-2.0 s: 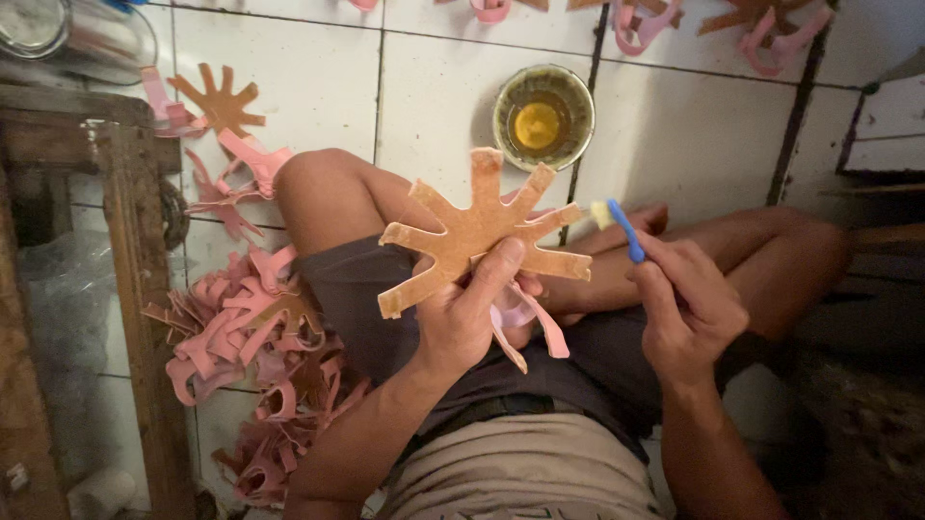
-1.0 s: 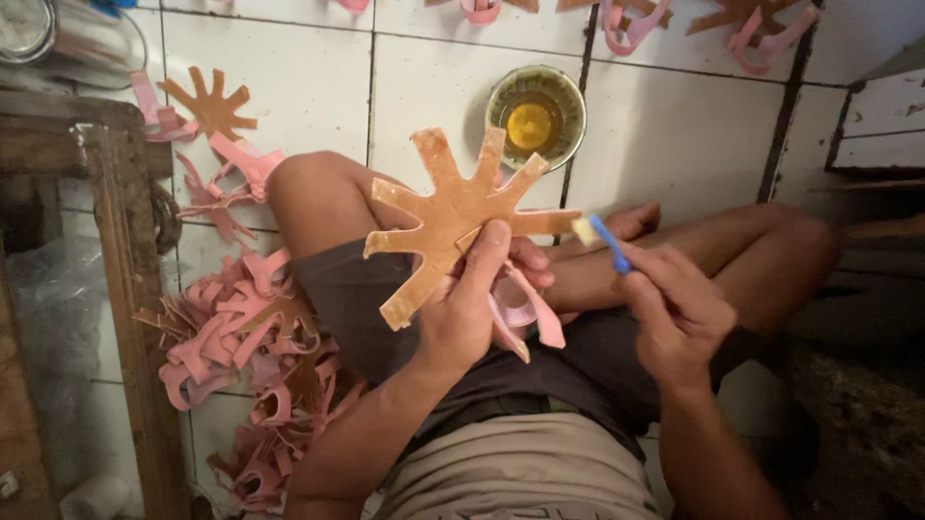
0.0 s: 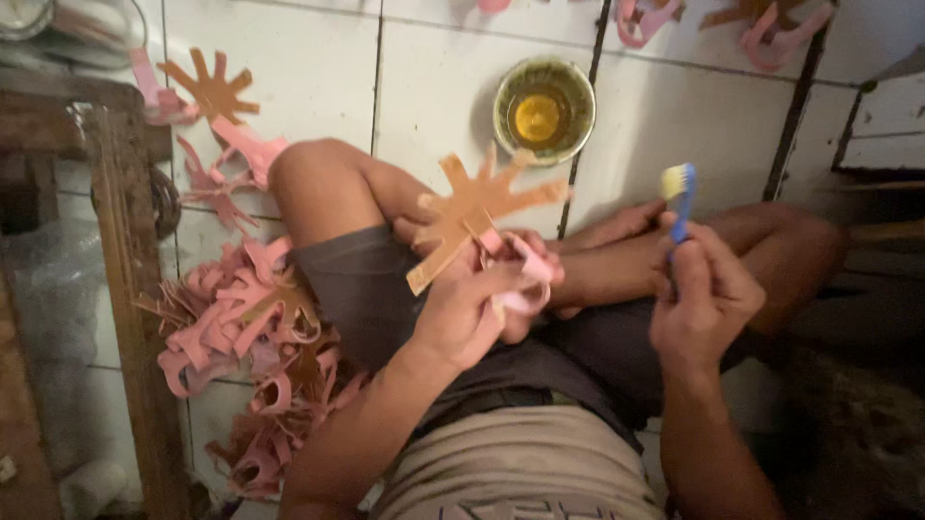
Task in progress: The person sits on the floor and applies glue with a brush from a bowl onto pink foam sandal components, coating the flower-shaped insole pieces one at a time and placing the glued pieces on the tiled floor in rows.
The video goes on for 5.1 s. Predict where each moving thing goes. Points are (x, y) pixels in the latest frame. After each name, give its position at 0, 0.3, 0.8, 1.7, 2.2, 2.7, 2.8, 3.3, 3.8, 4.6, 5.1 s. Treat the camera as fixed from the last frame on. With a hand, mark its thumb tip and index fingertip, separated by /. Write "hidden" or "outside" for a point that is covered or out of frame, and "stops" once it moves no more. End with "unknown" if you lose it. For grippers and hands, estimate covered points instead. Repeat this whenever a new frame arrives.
blue toothbrush: (682, 207) (615, 243) (608, 241) (636, 196) (642, 214) (647, 230) (650, 211) (625, 109) (622, 49) (581, 202) (603, 201)
pink and tan flower-shaped sandal piece: (484, 220) (440, 209) (436, 211) outside outside outside hidden hidden hidden hidden hidden
pink and tan flower-shaped sandal piece: hidden hidden hidden hidden hidden hidden hidden hidden (278, 343) (466, 251) (552, 264)
left hand: (530, 262)/(535, 257) (519, 242)/(498, 230) (519, 236)/(499, 228) outside outside outside outside (356, 185)/(352, 157) (274, 351)/(272, 349) (430, 238)/(434, 222) (529, 284)/(527, 245)
right hand: (684, 246)/(674, 224) (635, 272)/(629, 250) (624, 260)/(621, 236) (642, 223)/(635, 217) unknown

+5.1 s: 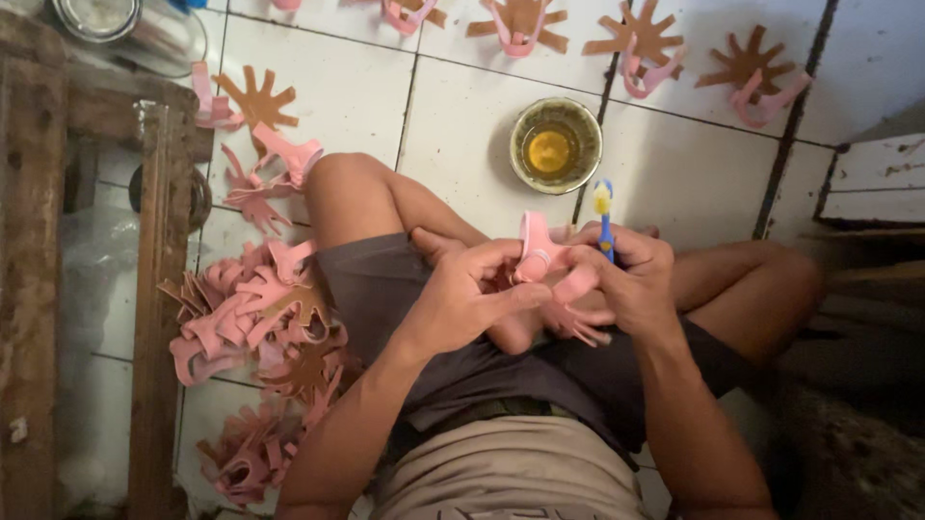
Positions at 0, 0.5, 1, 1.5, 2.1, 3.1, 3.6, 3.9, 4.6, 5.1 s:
blue toothbrush: (606, 224) (629, 201) (664, 231) (618, 238) (687, 186) (666, 216) (616, 191) (571, 158) (634, 224) (586, 232)
pink and tan flower-shaped sandal piece: (556, 277) (551, 257) (544, 281) (523, 342) (483, 311) (467, 260) (461, 241) (477, 280) (523, 296) (520, 302)
left hand: (536, 290)/(536, 256) (521, 291)/(528, 271) (513, 272)/(509, 242) (522, 300)/(525, 314) (464, 269)/(478, 254) (426, 230)/(440, 220) (478, 275)/(483, 249) (468, 260)/(459, 223) (515, 233)/(536, 205) (515, 235)/(534, 212)
right hand: (577, 252)/(572, 249) (616, 230)/(595, 226) (607, 259)/(606, 251) (577, 276)/(577, 265) (634, 217)/(630, 225) (636, 227)/(639, 236) (606, 207)/(616, 193) (585, 172)/(586, 169) (655, 262)/(655, 233) (607, 249)/(608, 223)

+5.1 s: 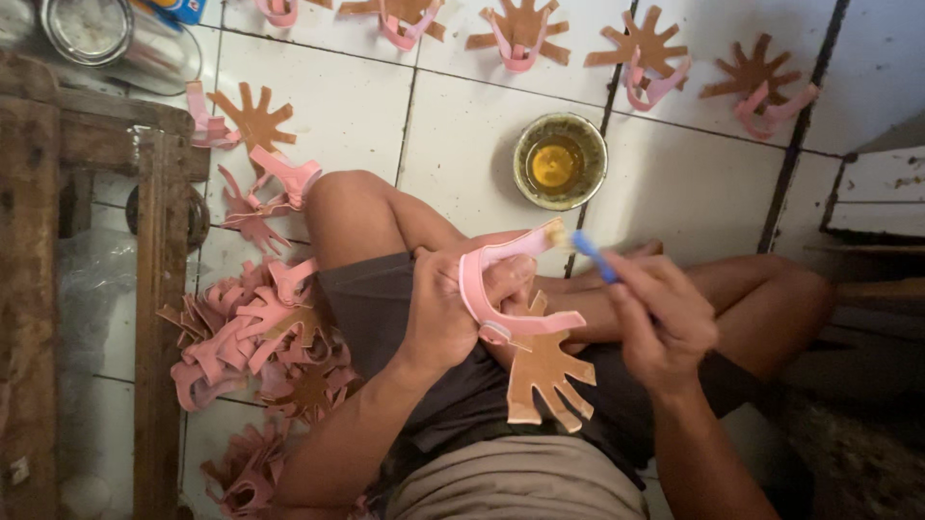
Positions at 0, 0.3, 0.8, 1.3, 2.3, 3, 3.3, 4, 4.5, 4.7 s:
blue toothbrush: (593, 256) (591, 250) (732, 247) (588, 265) (646, 272) (688, 243) (632, 268) (724, 240) (650, 245) (632, 276)
pink and tan flower-shaped sandal piece: (528, 329) (531, 338) (534, 280) (543, 339) (540, 327) (528, 321) (539, 325) (575, 313) (523, 322) (512, 315)
left hand: (521, 262)/(540, 237) (527, 270)/(548, 245) (524, 303)/(533, 265) (532, 317)/(562, 281) (532, 350)/(560, 293) (530, 331)/(548, 286) (547, 356)/(566, 292) (529, 316)/(550, 283) (538, 337)/(554, 311) (532, 325)/(546, 275)
right hand: (614, 272)/(615, 247) (623, 274)/(623, 248) (736, 271)/(729, 249) (628, 286)/(624, 259) (677, 292)/(673, 269) (698, 278)/(697, 250) (665, 296)/(665, 270) (657, 266)/(648, 266) (652, 283)/(636, 254) (656, 300)/(652, 269)

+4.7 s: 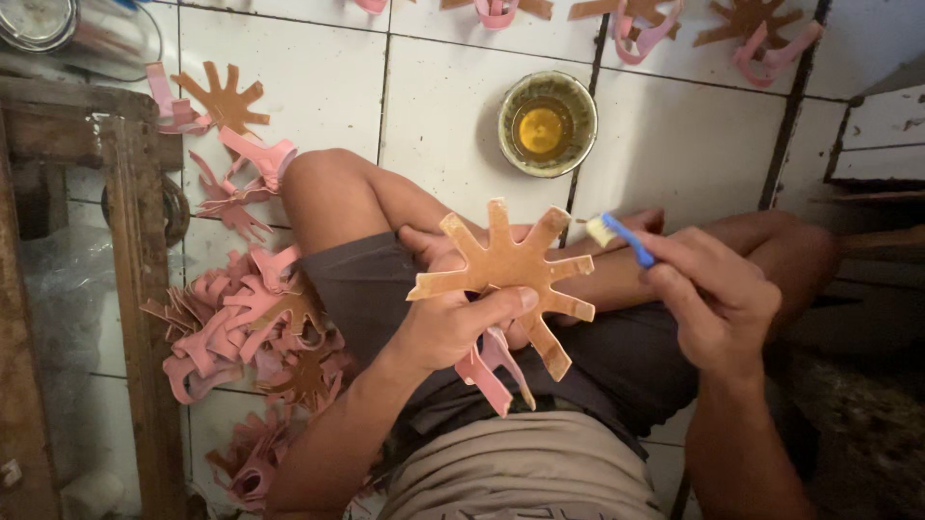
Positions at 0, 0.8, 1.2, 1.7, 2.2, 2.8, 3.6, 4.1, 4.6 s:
blue toothbrush: (626, 240) (612, 211) (717, 181) (619, 226) (642, 241) (631, 244) (624, 216) (599, 211) (555, 133)
pink and tan flower-shaped sandal piece: (503, 289) (503, 291) (494, 277) (497, 275) (486, 255) (492, 250) (480, 237) (481, 241) (414, 225)
left hand: (524, 297)/(537, 245) (518, 299)/(534, 266) (512, 284)/(527, 244) (520, 273)/(530, 268) (513, 248)/(523, 249) (520, 241)/(531, 219) (510, 221)/(532, 228) (508, 224)/(532, 216) (446, 231)/(450, 205)
right hand: (652, 263)/(646, 231) (642, 246)/(636, 221) (713, 219)/(708, 201) (638, 256)/(630, 231) (669, 263)/(665, 240) (645, 258)/(641, 233) (645, 251)/(641, 226) (631, 238)/(629, 217) (569, 144)/(568, 136)

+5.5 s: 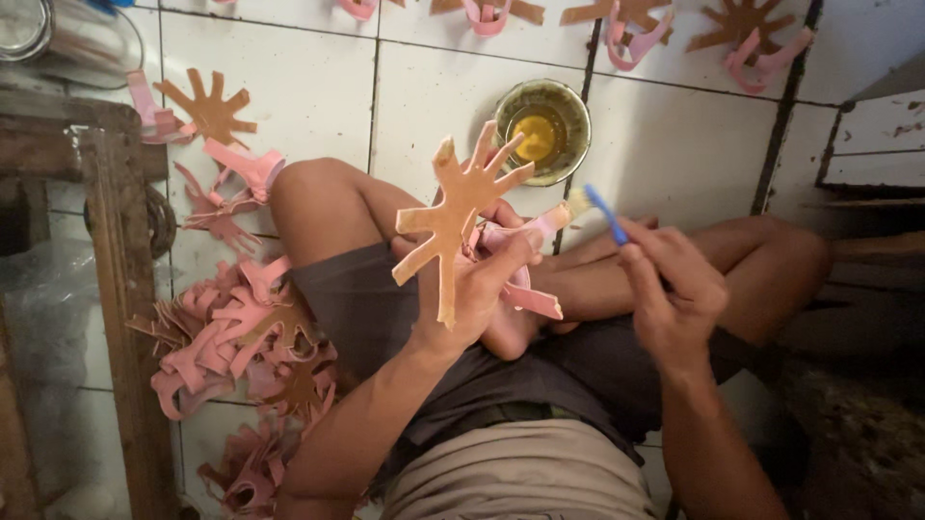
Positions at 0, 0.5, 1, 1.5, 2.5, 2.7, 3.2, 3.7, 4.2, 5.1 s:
blue toothbrush: (607, 217) (615, 203) (566, 305) (797, 110) (782, 41) (766, 96) (656, 133) (588, 150) (562, 154) (579, 166)
pink and tan flower-shaped sandal piece: (477, 217) (474, 223) (527, 201) (753, 43) (750, 29) stops
left hand: (539, 232)/(528, 234) (532, 240)/(515, 197) (553, 198)/(571, 200) (574, 287)/(586, 253) (557, 286)/(571, 264) (562, 287)/(575, 263) (449, 266)/(453, 244) (473, 267)/(474, 261) (511, 250)/(497, 257) (514, 244)/(517, 232)
right hand: (624, 248)/(623, 221) (657, 242)/(656, 222) (573, 300)/(579, 261) (758, 122)/(777, 132) (765, 51)/(776, 41) (746, 102)/(748, 101) (640, 153)/(635, 144) (597, 177)/(588, 171) (569, 178)/(568, 173) (574, 181)/(578, 180)

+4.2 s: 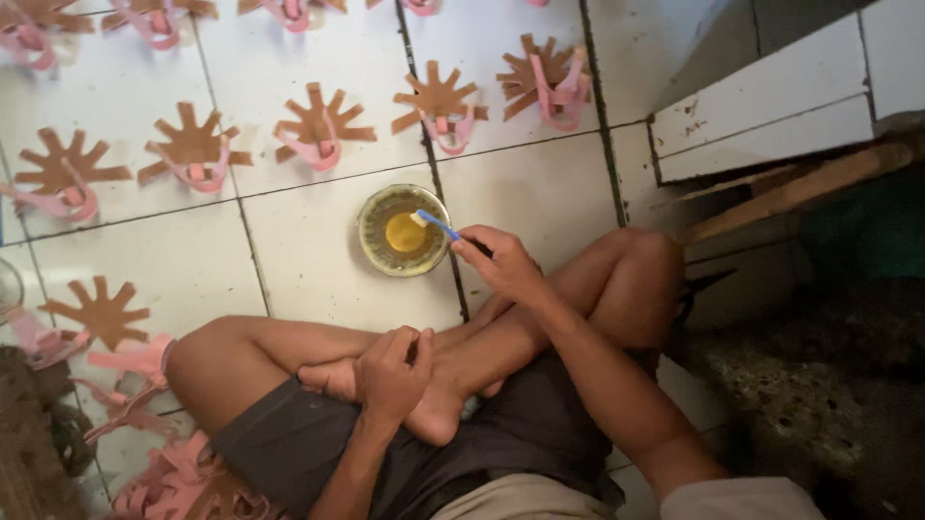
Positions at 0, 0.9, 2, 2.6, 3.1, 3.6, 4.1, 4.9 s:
blue toothbrush: (444, 228) (463, 232) (454, 228) (445, 236) (475, 207) (466, 188) (469, 178) (472, 181)
left hand: (427, 330)/(417, 341) (426, 325)/(425, 313) (432, 318)/(428, 312) (424, 292)/(426, 287) (377, 328)/(383, 334) (172, 491)/(170, 479) (309, 514)/(309, 515) (321, 487)/(315, 487)
right hand: (456, 247)/(457, 241) (464, 246)/(469, 243) (462, 244)/(466, 235) (456, 250)/(459, 243) (491, 219)/(485, 209) (482, 205)/(474, 205) (487, 197)/(477, 199) (489, 201)/(480, 203)

